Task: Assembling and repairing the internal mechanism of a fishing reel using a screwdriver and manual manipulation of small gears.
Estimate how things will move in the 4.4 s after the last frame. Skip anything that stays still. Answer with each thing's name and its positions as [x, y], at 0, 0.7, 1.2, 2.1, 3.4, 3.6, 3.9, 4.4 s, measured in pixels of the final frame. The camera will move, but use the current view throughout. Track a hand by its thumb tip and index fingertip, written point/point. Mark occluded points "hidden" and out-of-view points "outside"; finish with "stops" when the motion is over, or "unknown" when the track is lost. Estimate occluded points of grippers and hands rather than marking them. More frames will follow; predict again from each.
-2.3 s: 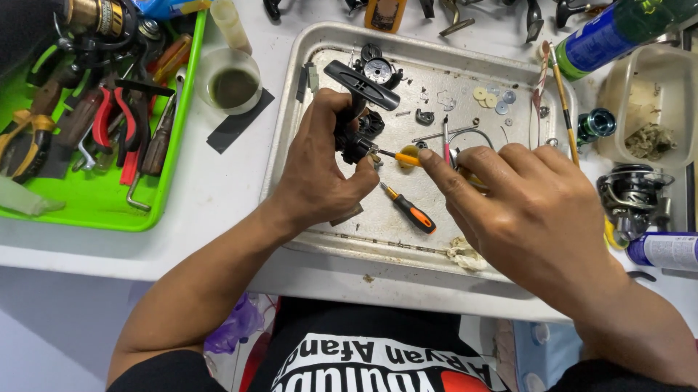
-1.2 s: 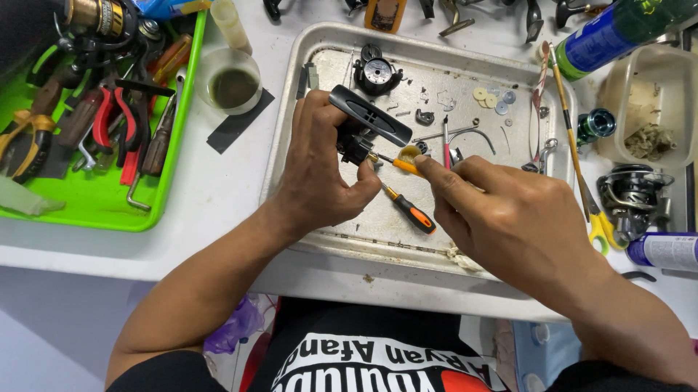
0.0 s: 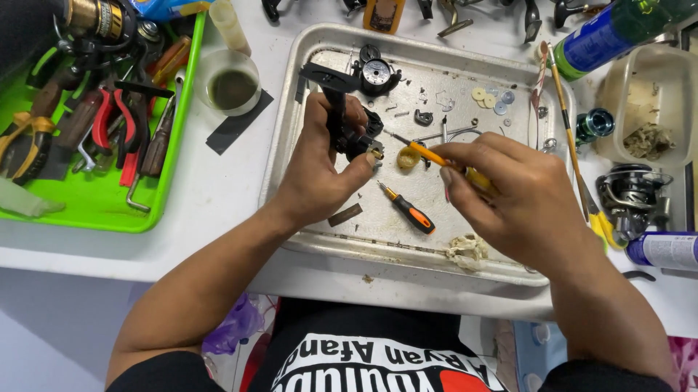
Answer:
black fishing reel body: [347, 135] [374, 156] [380, 163] [378, 176] [371, 174] [357, 159] [354, 154] [360, 156]
screwdriver with orange shaft and amber handle: [436, 158] [431, 163] [441, 168] [433, 182] [453, 173] [470, 178] [451, 196] [443, 188]
left hand: [371, 158]/[349, 118] [391, 177]/[389, 142] [394, 185]/[411, 159] [398, 201]/[420, 172] [391, 201]/[411, 176] [380, 184]/[397, 154] [383, 177]/[398, 145] [389, 177]/[399, 144]
right hand: [444, 176]/[436, 150] [392, 191]/[399, 156] [405, 199]/[403, 162] [408, 210]/[402, 169] [431, 223]/[426, 148] [470, 202]/[474, 167] [463, 207]/[464, 194] [456, 191]/[459, 193]

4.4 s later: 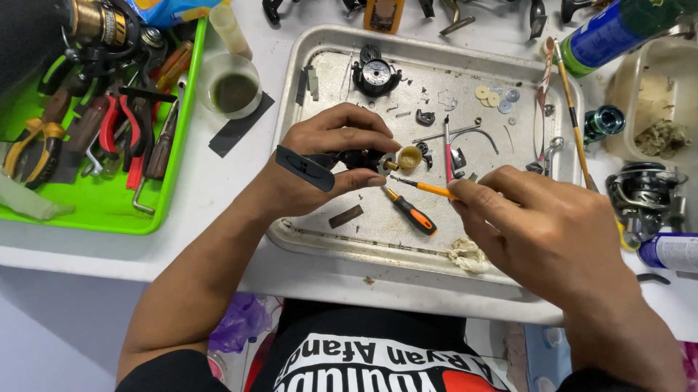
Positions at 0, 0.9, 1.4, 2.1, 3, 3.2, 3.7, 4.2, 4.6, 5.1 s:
black fishing reel body: [356, 159] [361, 161] [363, 165] [364, 170] [361, 184] [364, 187] [363, 189] [363, 193] [365, 203] [354, 149]
screwdriver with orange shaft and amber handle: [441, 191] [437, 189] [432, 188] [430, 189] [426, 188] [426, 188] [425, 187] [423, 191] [423, 199] [477, 157]
left hand: [385, 179]/[395, 147] [388, 180]/[398, 148] [388, 175]/[400, 147] [390, 174]/[401, 150] [397, 185]/[407, 158] [398, 188]/[411, 159] [398, 186]/[408, 157] [400, 190]/[411, 162] [401, 198]/[414, 170] [389, 168]/[392, 136]
right hand: [454, 193]/[457, 195] [451, 192]/[452, 191] [444, 195]/[448, 191] [437, 196]/[451, 196] [431, 198]/[450, 202] [433, 195]/[451, 200] [431, 191]/[445, 196] [434, 191]/[440, 199] [428, 211]/[429, 215] [474, 175]/[457, 169]

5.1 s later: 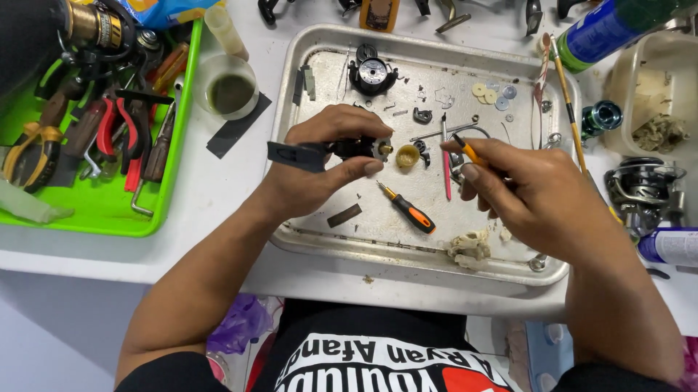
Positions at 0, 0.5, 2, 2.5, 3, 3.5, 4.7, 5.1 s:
black fishing reel body: [349, 148] [319, 121] [348, 162] [349, 164] [351, 166] [343, 157] stops
screwdriver with orange shaft and amber handle: [472, 155] [414, 189] [419, 161] [422, 169] [417, 172] [446, 143] [414, 147] [413, 151]
left hand: [384, 167]/[387, 135] [348, 129]/[359, 100] [390, 171]/[398, 171] [391, 174]/[395, 183] [391, 176]/[393, 187] [366, 137]/[376, 138] stops
right hand: [470, 172]/[453, 167] [423, 205]/[396, 174] [440, 159]/[426, 149] [445, 160]/[424, 156] [457, 169]/[414, 155] [467, 156]/[466, 146] [433, 138]/[440, 136] [435, 142]/[437, 142]

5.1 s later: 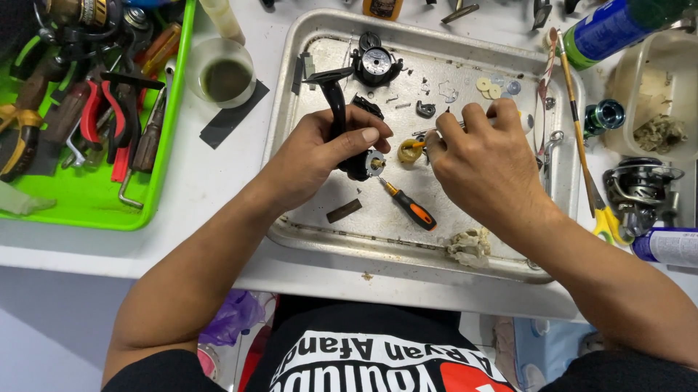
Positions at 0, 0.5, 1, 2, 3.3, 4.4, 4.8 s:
black fishing reel body: [349, 155] [349, 155] [349, 154] [363, 156] [362, 149] [360, 167] [360, 173]
screwdriver with orange shaft and amber handle: [420, 146] [419, 147] [428, 145] [461, 158] [472, 152] [463, 150] [470, 157]
left hand: [377, 134]/[390, 134] [377, 134]/[390, 134] [377, 133]/[390, 134] [396, 179]/[407, 154] [391, 172]/[396, 150] [372, 192]/[383, 173] [374, 202]/[382, 183]
right hand: [444, 137]/[446, 137] [447, 140]/[453, 145] [462, 137]/[460, 140] [478, 148]/[471, 154] [491, 153]/[476, 138] [473, 164]/[461, 142] [480, 170]/[468, 148]

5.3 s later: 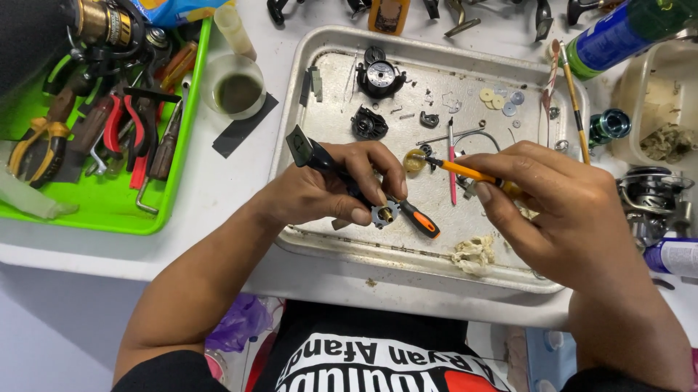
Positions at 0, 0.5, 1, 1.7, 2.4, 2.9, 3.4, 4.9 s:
black fishing reel body: [349, 181] [350, 181] [356, 181] [360, 182] [355, 181] [346, 182] [345, 182] [370, 173]
screwdriver with orange shaft and amber handle: [469, 172] [465, 168] [472, 179] [461, 214] [468, 210] [474, 211] [471, 213] [428, 192]
left hand: [369, 219]/[378, 203] [369, 217]/[382, 203] [374, 208]/[381, 186] [386, 207]/[391, 192] [376, 212]/[381, 194] [365, 220]/[373, 205] [363, 218]/[373, 206] [387, 194]/[395, 178]
right hand: [483, 185]/[468, 162] [471, 183]/[462, 163] [486, 203]/[464, 160] [494, 238]/[483, 214] [499, 236]/[492, 211] [504, 232]/[493, 207] [499, 234]/[490, 207] [402, 217]/[424, 195]

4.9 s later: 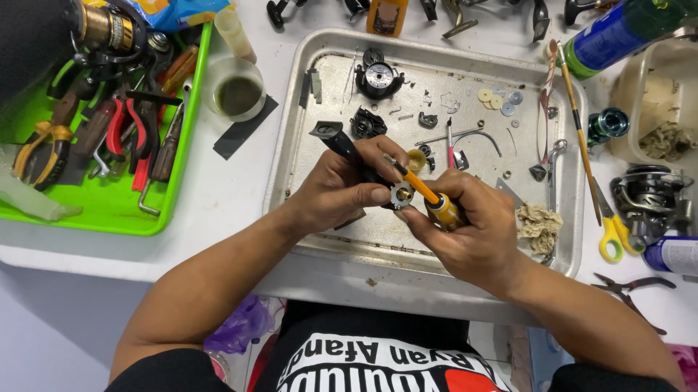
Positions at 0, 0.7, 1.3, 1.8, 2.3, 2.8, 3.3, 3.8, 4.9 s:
black fishing reel body: [369, 174] [357, 190] [356, 189] [355, 185] [357, 187] [364, 182] [364, 185] [364, 183] [370, 178]
screwdriver with orange shaft and amber handle: [426, 193] [427, 214] [431, 208] [468, 180] [494, 195] [478, 213] [474, 210] [471, 209] [465, 197]
left hand: [386, 195]/[393, 178] [372, 218]/[385, 205] [374, 216]/[385, 204] [377, 216]/[381, 199] [379, 215]/[389, 201] [393, 205]/[398, 188] [395, 203]/[399, 190] [397, 200]/[399, 191] [395, 185]/[405, 176]
right hand: [401, 218]/[423, 196] [392, 239]/[419, 214] [394, 238]/[423, 209] [472, 205]/[475, 178] [506, 219]/[503, 188] [495, 232]/[503, 208] [491, 226]/[498, 207] [489, 225]/[496, 206] [484, 214]/[498, 202]

